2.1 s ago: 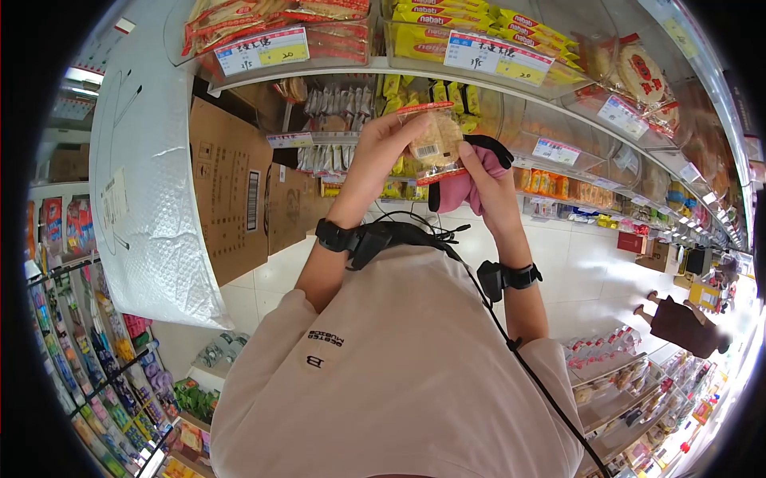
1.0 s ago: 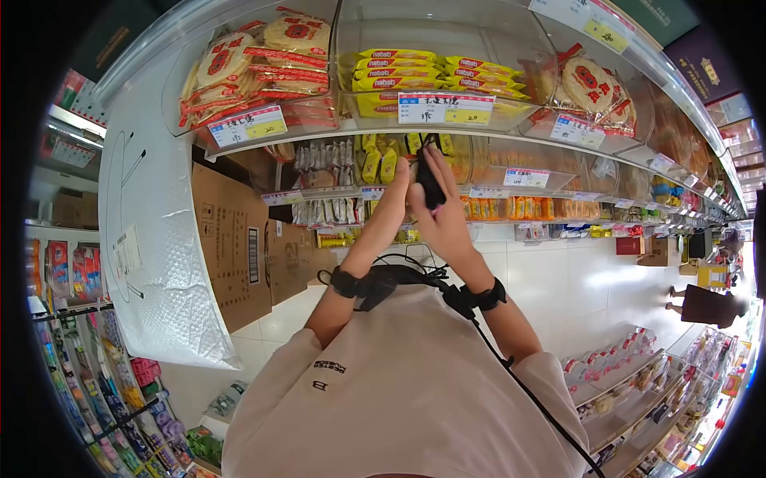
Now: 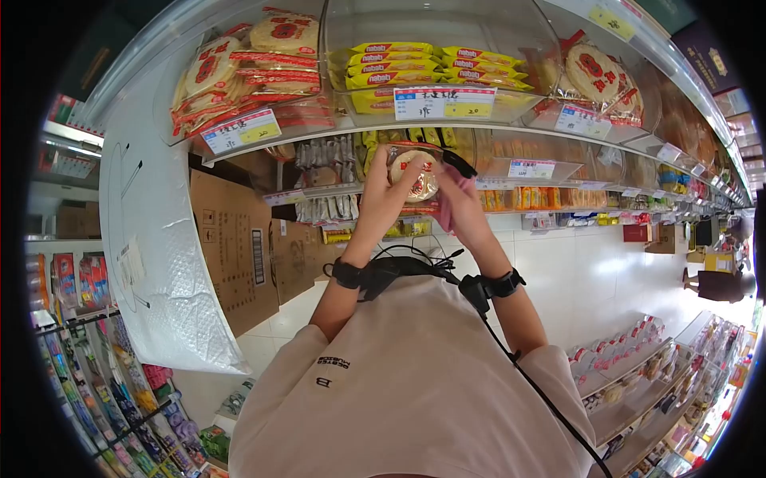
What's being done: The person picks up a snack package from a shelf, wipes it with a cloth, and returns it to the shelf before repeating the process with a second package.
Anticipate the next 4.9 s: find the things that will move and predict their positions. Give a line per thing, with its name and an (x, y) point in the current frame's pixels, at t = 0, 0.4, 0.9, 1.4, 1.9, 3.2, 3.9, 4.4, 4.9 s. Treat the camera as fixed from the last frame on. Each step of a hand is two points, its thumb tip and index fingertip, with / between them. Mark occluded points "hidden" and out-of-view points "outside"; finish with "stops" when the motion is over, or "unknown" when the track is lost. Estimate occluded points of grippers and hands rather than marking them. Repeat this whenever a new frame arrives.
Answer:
pink cloth with black trim: (455, 185) (452, 184) (458, 181) (443, 167) (459, 175) (420, 185) (446, 179) (456, 179) (447, 186)
round rice cracker packet: (414, 176) (413, 176) (419, 180) (417, 168) (421, 175) hidden (408, 176) (414, 154) (428, 151)
left hand: (421, 160)/(413, 151) (420, 160)/(412, 151) (423, 167)/(408, 158) (436, 166)/(424, 151) (413, 156)/(419, 155) (411, 144)/(426, 147) (411, 151)/(412, 155) (402, 147)/(392, 144) (415, 155)/(402, 152)
right hand: (444, 164)/(427, 166) (432, 167)/(431, 165) (444, 159)/(433, 167) (435, 170)/(424, 161) (449, 154)/(434, 166) (415, 194)/(410, 152) (419, 182)/(417, 170) (468, 153)/(449, 153) (443, 167)/(434, 154)

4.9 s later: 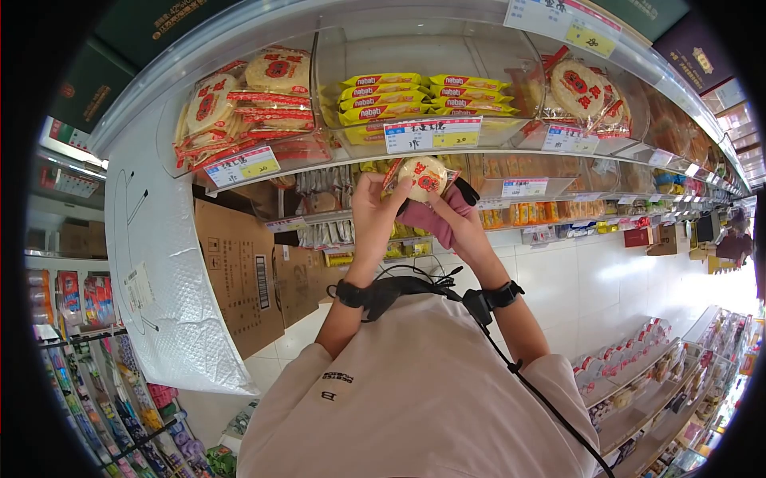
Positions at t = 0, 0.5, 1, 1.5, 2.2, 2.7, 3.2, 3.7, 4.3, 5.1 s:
pink cloth with black trim: (440, 212) (435, 204) (434, 194) (460, 206) (486, 232) (673, 230) (670, 186) (654, 128) (649, 133) (619, 151)
round rice cracker packet: (421, 178) (408, 186) (410, 199) (415, 191) (444, 227) (654, 167) (662, 134) (633, 106) (626, 103) hidden
left hand: (408, 183)/(396, 180) (390, 175)/(403, 177) (414, 200)/(412, 186) (414, 196)/(412, 180) (412, 206)/(414, 191) (383, 192)/(391, 190) (369, 195)/(378, 194) (365, 199)/(374, 198) (359, 198)/(369, 196) (336, 193)/(344, 190)
right hand: (435, 193)/(427, 181) (418, 208)/(425, 182) (425, 192)/(418, 192) (474, 182)/(461, 196) (468, 236)/(473, 231) (660, 201)/(662, 200) (666, 167)/(683, 160) (644, 117)/(655, 109) (636, 126)/(646, 116) (615, 149)/(629, 126)

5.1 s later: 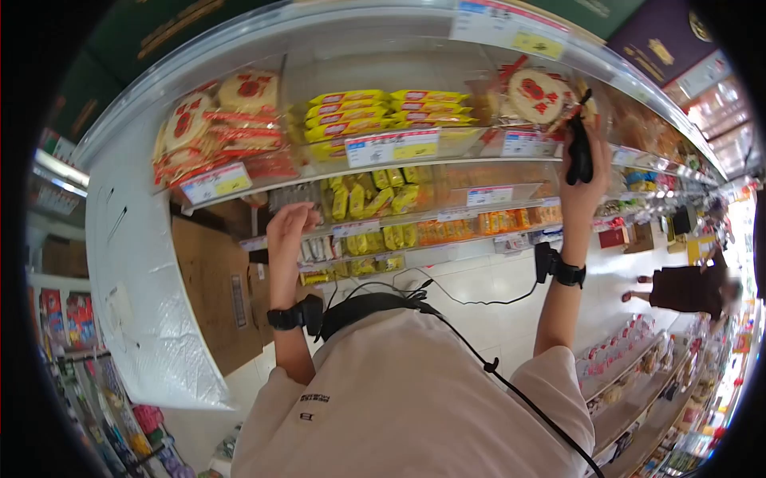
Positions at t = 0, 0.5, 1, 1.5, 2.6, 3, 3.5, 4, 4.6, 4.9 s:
pink cloth with black trim: (578, 151) (592, 155) (570, 208) (407, 241) (413, 232) (424, 222) (408, 235) (389, 235) (370, 213) (362, 218)
round rice cracker packet: hidden hidden hidden (297, 202) (373, 218) (377, 211) (371, 207) (354, 198) hidden hidden
left hand: (305, 208)/(313, 206) (261, 193)/(261, 189) (261, 191)/(257, 195) (282, 201)/(283, 197) (360, 222)/(362, 220) (357, 223)/(355, 205) (337, 202)/(346, 194) (339, 191)/(353, 180) (339, 190)/(374, 186) (320, 193)/(367, 187)
right hand: (574, 149)/(586, 125) (587, 154)/(601, 141) (565, 206)/(563, 207) (402, 237)/(404, 232) (402, 206)/(397, 203) (407, 202)/(407, 204) (403, 210)/(399, 208) (388, 210)/(386, 214) (357, 219)/(356, 185) (352, 243)/(348, 209)

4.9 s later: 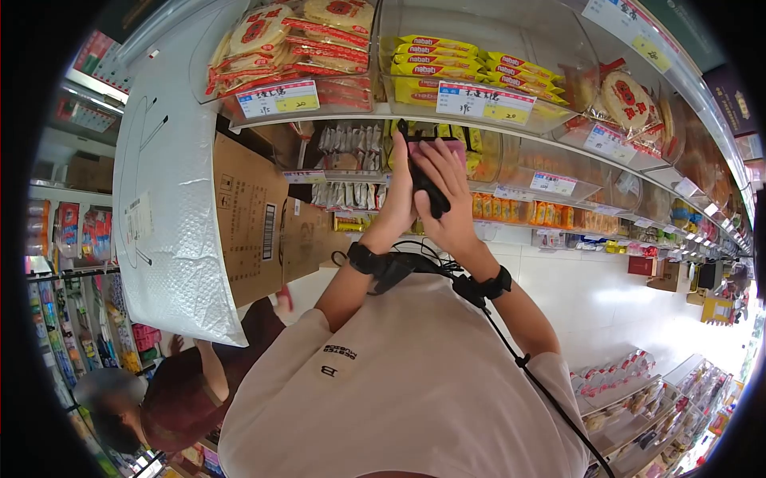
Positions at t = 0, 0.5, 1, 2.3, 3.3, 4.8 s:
pink cloth with black trim: (431, 170) (422, 173) (460, 177) (441, 171) (465, 182) (459, 172)
left hand: (392, 134)/(439, 141) (373, 126)/(422, 135) (434, 152)/(437, 151) (418, 143)/(445, 147) (439, 144)/(438, 141) (429, 135)/(432, 139)
right hand: (414, 193)/(418, 157) (405, 205)/(410, 161) (454, 158)/(443, 147) (430, 174)/(435, 139) (443, 175)/(441, 162) (439, 167)/(436, 152)

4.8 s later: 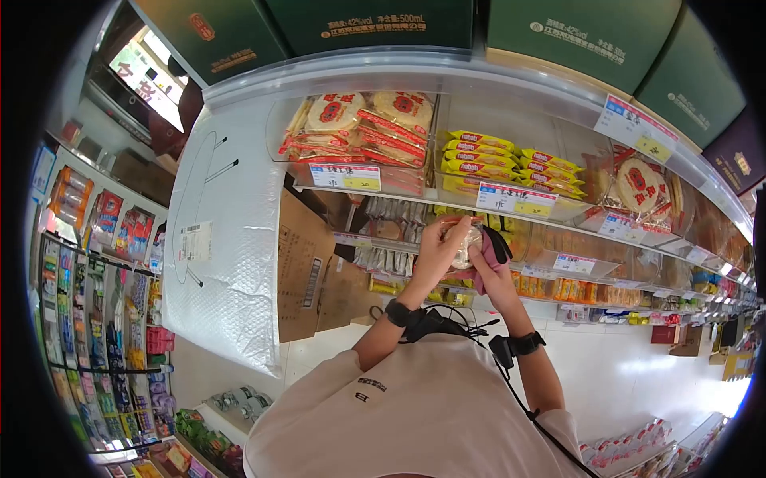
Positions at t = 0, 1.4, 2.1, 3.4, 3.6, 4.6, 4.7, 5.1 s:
pink cloth with black trim: (491, 253) (506, 247) (516, 247) (506, 251) (500, 255) (497, 263) (503, 261) (513, 279)
round rice cracker packet: (463, 245) (466, 234) (479, 231) (459, 234) (455, 234) (476, 236) (482, 235) (485, 247)
left hand: (468, 221)/(470, 223) (461, 223)/(465, 222) (461, 232)/(453, 230) (446, 220)/(460, 222) (444, 220)/(458, 219) (456, 226)/(466, 231) (462, 232)/(460, 227) (470, 243)/(467, 235)
right hand: (474, 249)/(472, 235) (488, 244)/(492, 230) (504, 242)/(510, 229) (503, 249)/(505, 244) (494, 252)/(494, 249) (489, 263)/(492, 249) (497, 258)/(497, 248) (502, 268)/(503, 261)

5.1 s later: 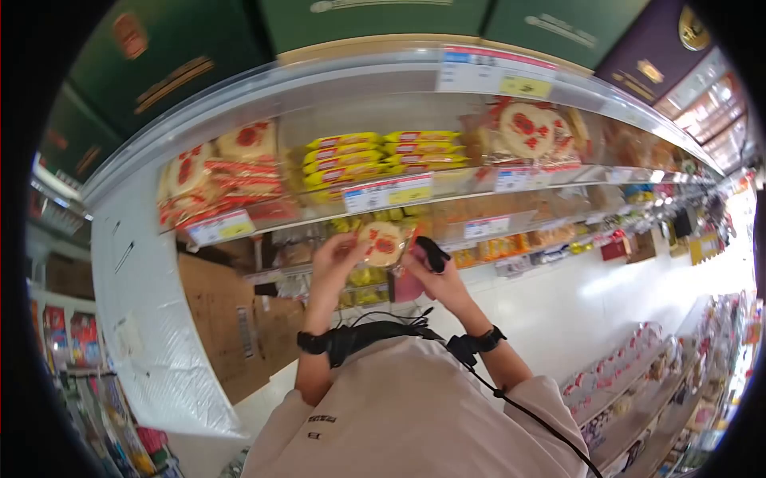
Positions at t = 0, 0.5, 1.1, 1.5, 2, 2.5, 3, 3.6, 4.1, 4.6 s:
pink cloth with black trim: (421, 266) (509, 284) (570, 218) (557, 201) (542, 167) (521, 175) (547, 218) (441, 289) (426, 293) (381, 262)
round rice cracker packet: (383, 244) (471, 246) (575, 152) (555, 131) (523, 118) (512, 114) stops
round rice cracker packet: hidden hidden hidden hidden hidden hidden hidden hidden (259, 238) (305, 248)
left hand: (366, 247)/(362, 238) (344, 239)/(356, 241) (333, 243)/(345, 244) (325, 247)/(338, 248) (317, 245)/(330, 245) (298, 242)/(312, 241) (272, 240)/(283, 243) (262, 218)/(252, 219) (252, 239)/(256, 240) (285, 255)/(287, 240)
right hand: (405, 261)/(406, 252) (499, 272)/(501, 248) (584, 197)/(586, 185) (570, 172)/(568, 161) (541, 144)/(547, 145) (507, 156)/(530, 147) (571, 204)/(556, 192) (438, 286)/(436, 269) (420, 287)/(419, 274) (382, 245)/(379, 248)

